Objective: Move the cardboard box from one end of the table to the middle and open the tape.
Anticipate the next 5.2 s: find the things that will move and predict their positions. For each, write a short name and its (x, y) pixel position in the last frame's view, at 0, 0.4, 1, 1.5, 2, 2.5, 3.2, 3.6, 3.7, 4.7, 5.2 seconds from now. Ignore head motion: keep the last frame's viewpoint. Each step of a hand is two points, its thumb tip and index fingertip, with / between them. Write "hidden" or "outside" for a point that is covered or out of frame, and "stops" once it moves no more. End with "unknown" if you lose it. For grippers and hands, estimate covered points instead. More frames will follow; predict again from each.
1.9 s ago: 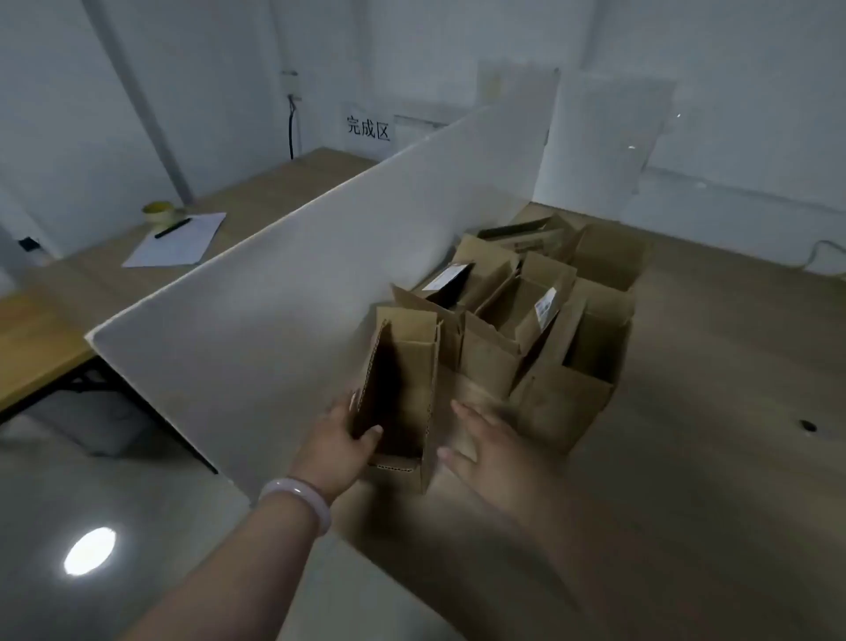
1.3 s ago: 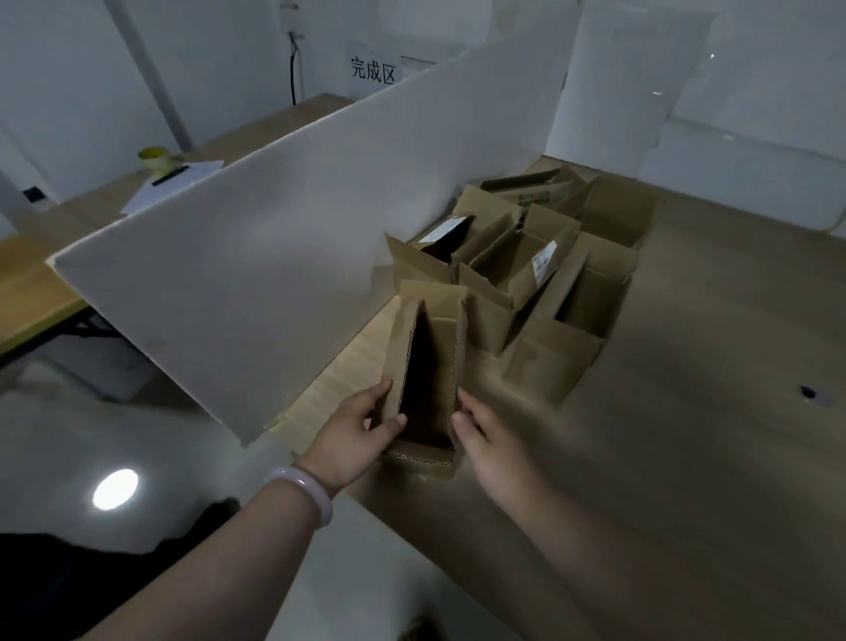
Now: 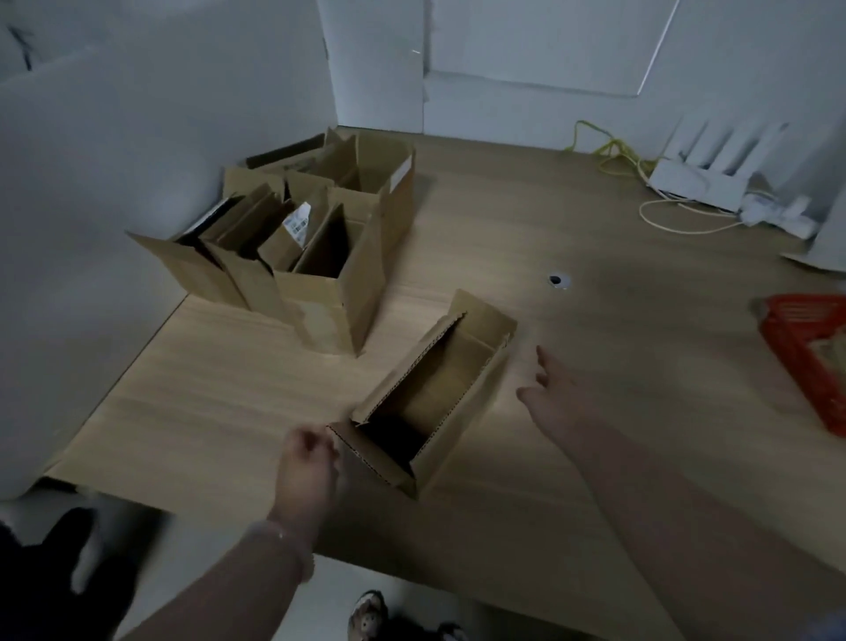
small brown cardboard box: (426, 394) (451, 382) (472, 363) (496, 414) (490, 413) (484, 422) stops
strip of clear packing tape: hidden hidden hidden (496, 400) (492, 402) (482, 410) (428, 402) stops
left hand: (328, 438)/(335, 433) (373, 421)/(380, 408) (391, 379)/(392, 355) (428, 384)/(421, 345) (428, 383)/(421, 356) (426, 389)/(423, 377) (404, 437)/(404, 430) (401, 434)/(405, 433) (398, 431)/(399, 429) (407, 395)/(406, 394) (408, 384)/(413, 382)
right hand: (522, 388)/(539, 343) (530, 400)/(531, 392) (518, 422)/(548, 381) (570, 398)/(571, 409) (552, 391)/(558, 416) (541, 404)/(573, 381) (425, 436)/(448, 375) stops

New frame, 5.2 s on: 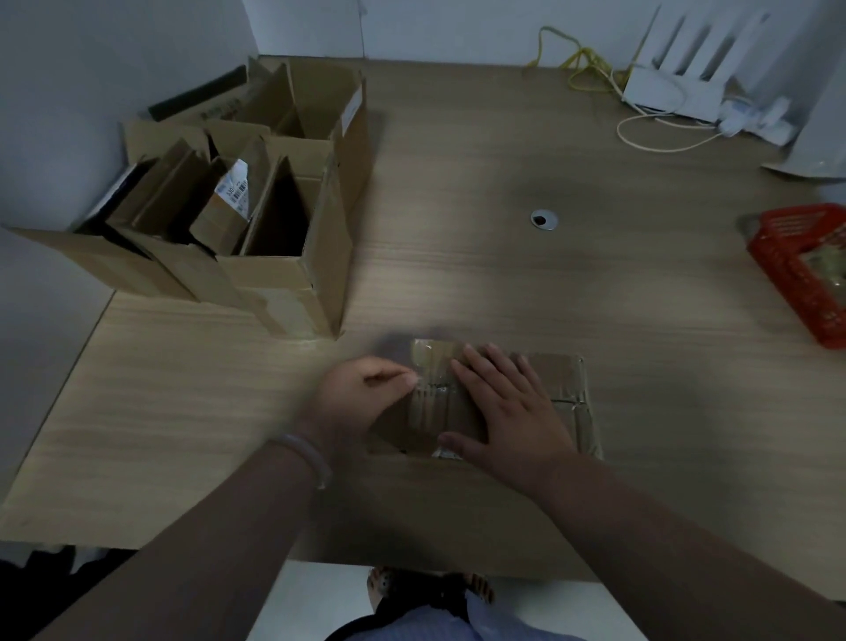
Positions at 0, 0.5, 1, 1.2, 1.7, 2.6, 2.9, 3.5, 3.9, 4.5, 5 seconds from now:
strip of clear packing tape: (431, 389) (429, 403) (431, 402) (431, 403) (427, 405) (421, 397) (423, 400) (425, 400) (419, 409) stops
left hand: (408, 372)/(414, 370) (412, 350)/(415, 357) (417, 353)/(424, 354) (415, 355)/(423, 353) (394, 364)/(400, 360) (399, 349)/(407, 351) (395, 359)/(403, 358) (414, 369)/(412, 362) (397, 391)/(401, 396) (407, 400)/(406, 402) (409, 392)/(403, 393)
right hand: (440, 432)/(455, 355) (455, 423)/(449, 375) (462, 416)/(453, 375) (462, 418)/(454, 377) (462, 416)/(453, 376) (461, 415)/(451, 374) (461, 414)/(452, 374) (458, 419)/(452, 374) (450, 431)/(450, 371) stops

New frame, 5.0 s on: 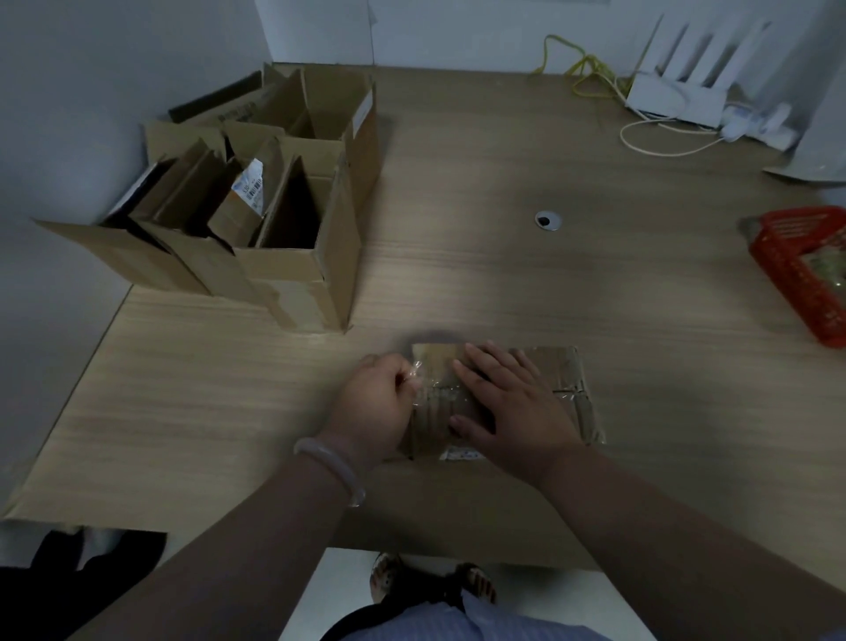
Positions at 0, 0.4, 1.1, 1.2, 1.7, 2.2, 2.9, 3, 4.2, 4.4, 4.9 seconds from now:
strip of clear packing tape: (428, 383) (446, 385) (520, 392) (520, 392) (520, 392) (614, 419) (618, 411) (620, 411) (635, 422) stops
left hand: (416, 379)/(410, 380) (440, 373)/(444, 367) (464, 401)/(458, 328) (502, 417)/(496, 343) (516, 439)/(510, 370) stops
right hand: (452, 415)/(455, 357) (450, 416)/(458, 354) (500, 409)/(533, 351) (510, 407)/(534, 355) (569, 384)/(562, 384) (566, 386)/(557, 376) (567, 372)/(556, 375) (570, 369)/(562, 374) (573, 390)/(568, 382) (578, 392)/(577, 399) (573, 397)/(576, 402)

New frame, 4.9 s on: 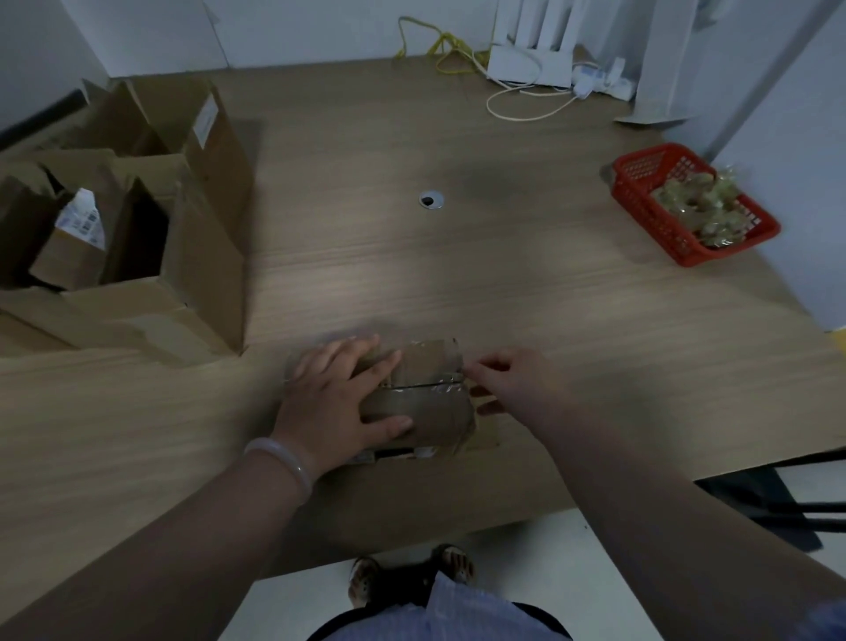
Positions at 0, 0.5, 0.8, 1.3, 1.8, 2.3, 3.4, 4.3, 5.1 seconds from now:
strip of clear packing tape: (449, 383) (454, 384) (465, 379) (464, 379) (474, 388) (477, 388) (401, 376) (391, 376) (377, 392)
left hand: (408, 415)/(394, 354) (408, 415)/(394, 354) (408, 415)/(394, 355) (406, 415)/(394, 355) (406, 415)/(394, 356) (408, 416)/(394, 356) (407, 375)/(405, 364) (418, 393)/(422, 365) (399, 410)/(407, 401)
right hand: (462, 365)/(468, 369) (479, 390)/(461, 383) (470, 390)/(472, 389) (475, 380)/(473, 368) (469, 396)/(477, 404) (488, 378)/(491, 371) (443, 394)/(434, 359) (440, 408)/(439, 359) (428, 415)/(422, 352)

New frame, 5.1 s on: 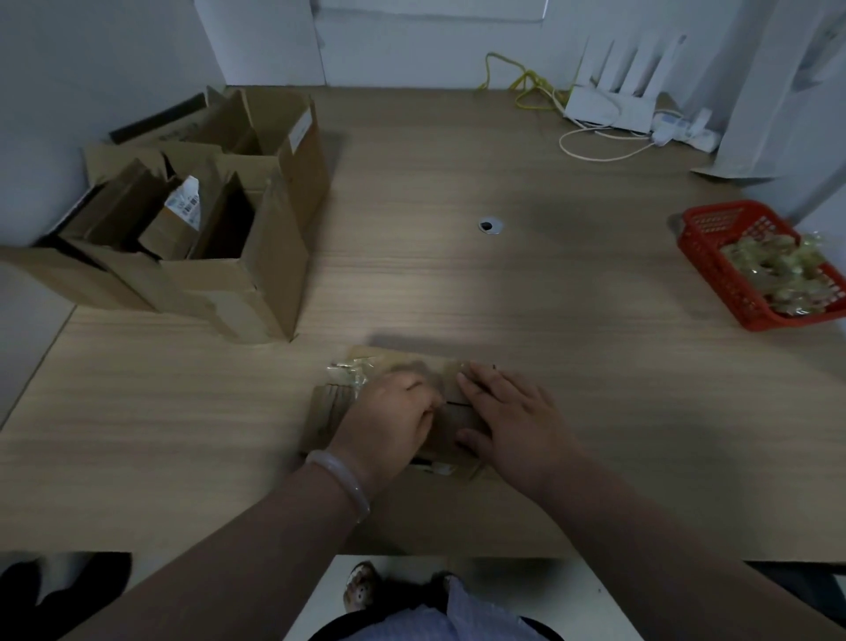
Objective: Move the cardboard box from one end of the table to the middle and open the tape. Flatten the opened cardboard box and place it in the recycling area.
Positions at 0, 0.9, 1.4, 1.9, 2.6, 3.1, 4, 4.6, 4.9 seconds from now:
small brown cardboard box: (412, 412) (418, 411) (414, 411) (409, 408) (407, 407) (404, 407) (397, 405) stops
strip of clear packing tape: (416, 389) (383, 382) (392, 384) (366, 365) (364, 366) (358, 366) (333, 365) (332, 372) (277, 380)
left hand: (427, 418)/(436, 411) (370, 378)/(375, 371) (407, 398)/(406, 367) (393, 383)/(388, 380) (362, 392)/(364, 386) (349, 370)/(344, 366) (313, 360)/(303, 345) (324, 375)/(322, 373) (270, 372)/(267, 372)
right hand: (455, 429)/(458, 367) (442, 435)/(448, 367) (436, 438)/(445, 361) (418, 449)/(433, 366) (417, 447)/(432, 365) (401, 433)/(424, 372) (404, 431)/(425, 372) (404, 431)/(425, 371) (415, 425)/(427, 372)

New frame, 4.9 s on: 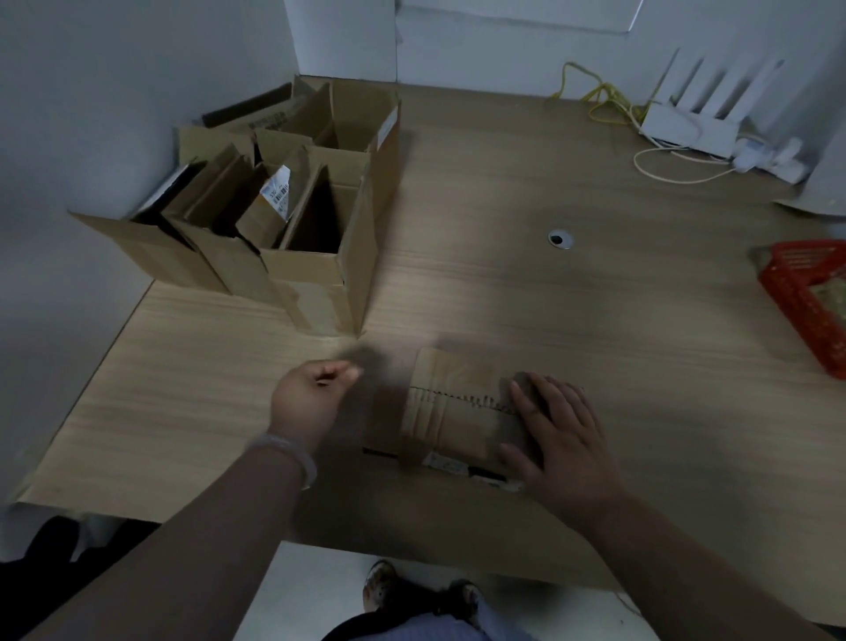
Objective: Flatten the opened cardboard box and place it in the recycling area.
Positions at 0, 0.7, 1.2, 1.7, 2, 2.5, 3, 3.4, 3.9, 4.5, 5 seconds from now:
small brown cardboard box: (480, 419) (496, 423) (504, 422) (501, 409) (529, 393) (516, 437) (508, 441) (511, 433) (512, 438) (516, 450) (577, 488)
left hand: (353, 369)/(348, 369) (400, 389)/(413, 399) (441, 435)/(439, 363) (469, 417)/(429, 333) (444, 426)/(450, 324) (439, 514)/(487, 461) (506, 463)/(486, 410) (507, 460)/(493, 403) (484, 467)/(471, 411) (454, 472)/(408, 436) (490, 476)/(473, 437)
right hand: (504, 443)/(514, 388) (583, 435)/(582, 417) (566, 443)/(561, 410) (528, 416)/(573, 368) (613, 394)/(613, 347) (609, 475)/(621, 471) (570, 482)/(575, 425) (528, 449)/(546, 398) (559, 456)/(581, 410) (595, 479)/(624, 467) (668, 562)/(708, 560)

